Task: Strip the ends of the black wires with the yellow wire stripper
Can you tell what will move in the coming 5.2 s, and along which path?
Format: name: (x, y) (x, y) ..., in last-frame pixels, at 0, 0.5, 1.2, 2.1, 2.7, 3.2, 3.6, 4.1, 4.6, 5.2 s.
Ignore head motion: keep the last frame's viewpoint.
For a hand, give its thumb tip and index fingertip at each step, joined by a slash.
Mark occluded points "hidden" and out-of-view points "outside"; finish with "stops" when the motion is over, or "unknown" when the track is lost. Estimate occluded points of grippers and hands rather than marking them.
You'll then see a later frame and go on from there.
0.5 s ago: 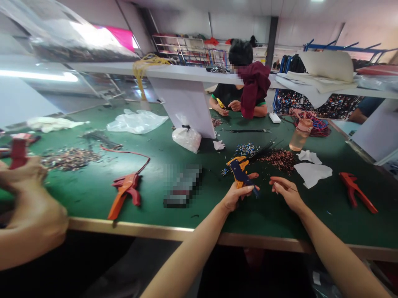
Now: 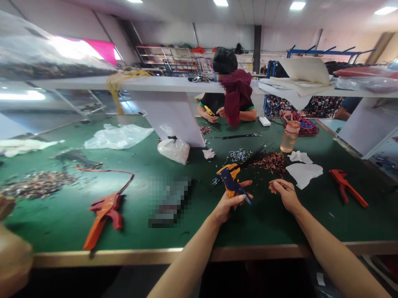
yellow and navy wire stripper: (231, 184) (240, 191) (234, 186) (237, 189) (239, 193) (243, 186) (246, 182) (251, 176) stops
thin black wire: (279, 184) (272, 189) (275, 184) (272, 190) (272, 188) (270, 184) (272, 183) (281, 176) (278, 178) (277, 181)
left hand: (245, 196)/(249, 182) (251, 209)/(257, 191) (248, 201)/(253, 186) (249, 203)/(254, 191) (250, 205)/(252, 194) unknown
right hand: (272, 182)/(268, 184) (261, 190)/(258, 191) (267, 183)/(266, 188) (260, 191)/(257, 193) (259, 186)/(256, 193) (263, 180)/(265, 191) (262, 185)/(261, 192) (274, 171)/(270, 179) (270, 175)/(268, 181) (267, 181)/(266, 183)

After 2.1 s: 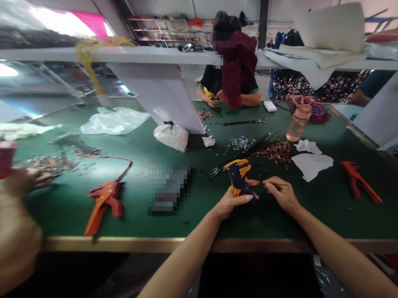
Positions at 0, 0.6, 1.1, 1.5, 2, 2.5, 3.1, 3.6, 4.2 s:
yellow and navy wire stripper: (239, 181) (241, 185) (246, 179) (249, 174) (254, 168) (255, 171) (252, 170) (252, 169) (261, 179)
thin black wire: (277, 184) (277, 182) (275, 177) (277, 176) (288, 168) (285, 171) (283, 174) (296, 165) (294, 168)
right hand: (264, 184)/(261, 185) (264, 179)/(260, 187) (267, 173)/(269, 184) (266, 177)/(264, 185) (280, 164)/(275, 172) (276, 168)/(273, 174) (272, 173)/(271, 176) (284, 161)/(285, 166) (283, 163)/(282, 170)

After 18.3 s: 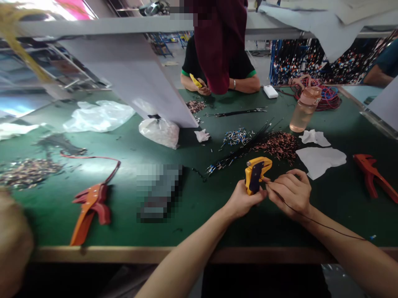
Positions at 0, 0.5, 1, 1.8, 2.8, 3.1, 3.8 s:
yellow and navy wire stripper: (254, 178) (232, 165) (238, 169) (244, 166) (262, 173) (265, 176) (264, 177)
thin black wire: (310, 219) (276, 181) (276, 193) (275, 187) (309, 166) stops
left hand: (271, 193)/(264, 193) (251, 177)/(253, 164) (254, 193)/(261, 165) (265, 203)/(265, 165) (259, 196)/(270, 184) (258, 198)/(273, 190) (261, 200)/(272, 193)
right hand: (269, 187)/(267, 189) (266, 184)/(267, 188) (260, 205)/(260, 209) (267, 191)/(267, 195) (287, 162)/(288, 168) (286, 163)/(286, 168) (284, 165)/(284, 170)

